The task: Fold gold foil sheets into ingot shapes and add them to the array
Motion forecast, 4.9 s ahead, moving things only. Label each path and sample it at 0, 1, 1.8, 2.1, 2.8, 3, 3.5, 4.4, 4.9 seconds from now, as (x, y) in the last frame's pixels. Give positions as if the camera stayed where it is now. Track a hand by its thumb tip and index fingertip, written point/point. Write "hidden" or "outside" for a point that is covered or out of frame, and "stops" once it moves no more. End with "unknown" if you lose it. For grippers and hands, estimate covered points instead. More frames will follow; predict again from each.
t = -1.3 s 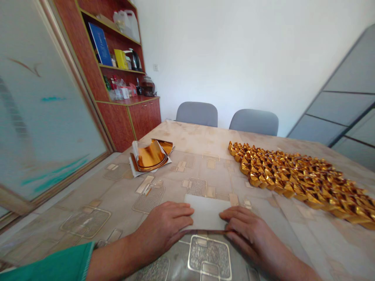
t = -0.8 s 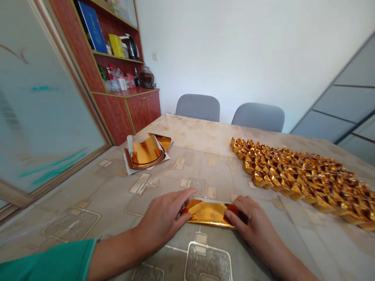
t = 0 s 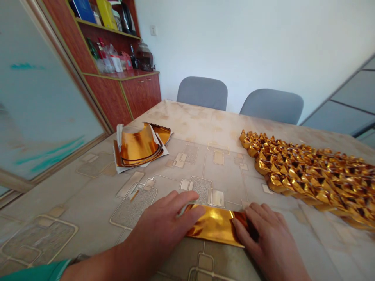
gold foil sheet: (214, 224) (216, 222) (218, 224) (218, 228) (217, 227) (216, 226) (207, 212) (213, 216) (208, 213)
left hand: (191, 218)/(202, 212) outside/(229, 245) outside/(225, 246) outside/(218, 249) (176, 240)/(184, 247) (187, 232)/(190, 233) (185, 230)/(183, 232) (187, 221)/(185, 220) (191, 216)/(185, 214)
right hand: (236, 219)/(242, 230) (236, 217)/(240, 228) (228, 265)/(220, 260) (244, 268)/(231, 257) (274, 274)/(259, 273) (237, 264)/(227, 265) (200, 228)/(203, 232) (206, 224)/(206, 237) (209, 219)/(209, 229)

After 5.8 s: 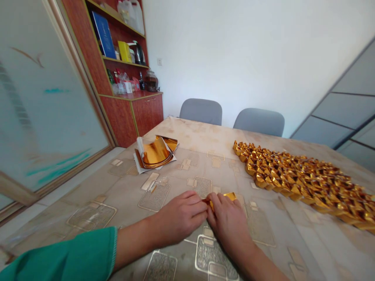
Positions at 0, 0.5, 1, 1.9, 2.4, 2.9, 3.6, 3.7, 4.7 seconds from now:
gold foil sheet: (216, 200) (212, 203) (213, 202) (207, 220) (208, 215) (209, 216) (209, 229) (208, 229) (213, 215)
left hand: (205, 217)/(204, 219) (195, 219)/(204, 214) (198, 221)/(207, 214) (201, 215)/(203, 204) (204, 208)/(205, 200) (212, 260)/(205, 227) (204, 247)/(206, 244) (202, 244)/(202, 242) (195, 233)/(193, 236)
right hand: (211, 205)/(209, 206) (214, 210)/(210, 205) (212, 209)/(209, 208) (208, 202)/(200, 193) (229, 229)/(216, 232) (218, 234)/(216, 237) (216, 237)/(213, 241) (216, 240)/(212, 243) (213, 223)/(217, 235)

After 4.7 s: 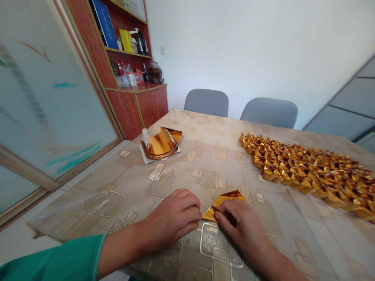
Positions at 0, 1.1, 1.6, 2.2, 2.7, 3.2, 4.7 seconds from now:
left hand: (200, 221)/(198, 223) (201, 222)/(210, 220) (203, 227)/(211, 224) (218, 218)/(210, 218) (210, 221)/(215, 209) (214, 212)/(209, 212) (206, 209)/(206, 203)
right hand: (218, 212)/(221, 223) (218, 212)/(218, 218) (222, 216)/(223, 219) (231, 215)/(228, 193) (229, 218)/(230, 203) (231, 222)/(233, 209) (238, 207)/(229, 210)

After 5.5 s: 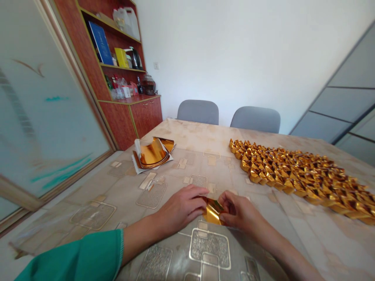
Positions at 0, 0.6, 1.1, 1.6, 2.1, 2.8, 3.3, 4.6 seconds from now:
gold foil sheet: (213, 212) (214, 209) (211, 206) (211, 205) (211, 205) (210, 207) (213, 204) (213, 200)
left hand: (205, 210)/(205, 212) (209, 210)/(208, 212) (203, 217)/(209, 216) (200, 215)/(208, 215) (201, 219)/(210, 215) (200, 219)/(207, 220) (201, 218)/(216, 214) (198, 227)/(210, 208)
right hand: (225, 217)/(223, 212) (225, 211)/(225, 218) (220, 211)/(218, 214) (216, 201)/(217, 204) (217, 200)/(217, 202) (216, 198)/(218, 201) (214, 205)/(217, 203) (219, 232)/(211, 211)

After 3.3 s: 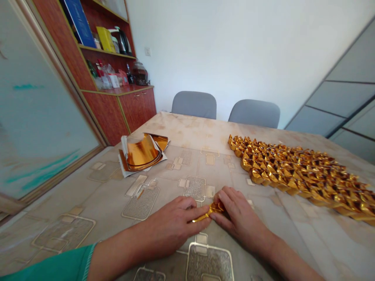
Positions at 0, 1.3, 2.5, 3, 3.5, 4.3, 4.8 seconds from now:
gold foil sheet: (212, 211) (213, 208) (212, 207) (214, 202) (214, 198) (216, 207) (215, 202)
left hand: (200, 231)/(217, 224) (196, 242)/(210, 217) (205, 207)/(204, 207) (206, 207)/(205, 203) (215, 198)/(210, 197) (212, 205)/(207, 204) (216, 200)/(209, 199)
right hand: (213, 211)/(217, 208) (220, 248)/(210, 221) (223, 213)/(219, 213) (223, 205)/(220, 194) (224, 197)/(227, 192) (238, 197)/(240, 201) (229, 202)/(233, 209)

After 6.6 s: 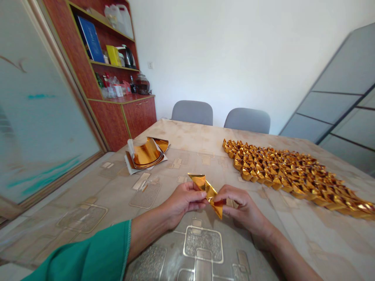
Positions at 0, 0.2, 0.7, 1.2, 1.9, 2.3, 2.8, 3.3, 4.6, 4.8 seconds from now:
left hand: (210, 195)/(204, 192) (212, 196)/(205, 192) (212, 197)/(210, 190) (213, 199)/(211, 192) (214, 194)/(209, 193) (217, 198)/(214, 197) (210, 191)/(207, 188) (211, 191)/(208, 192) (209, 190)/(197, 178) (205, 189)/(200, 176)
right hand: (217, 205)/(214, 205) (217, 202)/(217, 205) (215, 198)/(216, 192) (213, 194)/(218, 200) (213, 198)/(217, 201) (210, 201)/(215, 204) (213, 193)/(219, 200) (215, 191)/(221, 202) (210, 196)/(211, 203) (209, 195)/(214, 202)

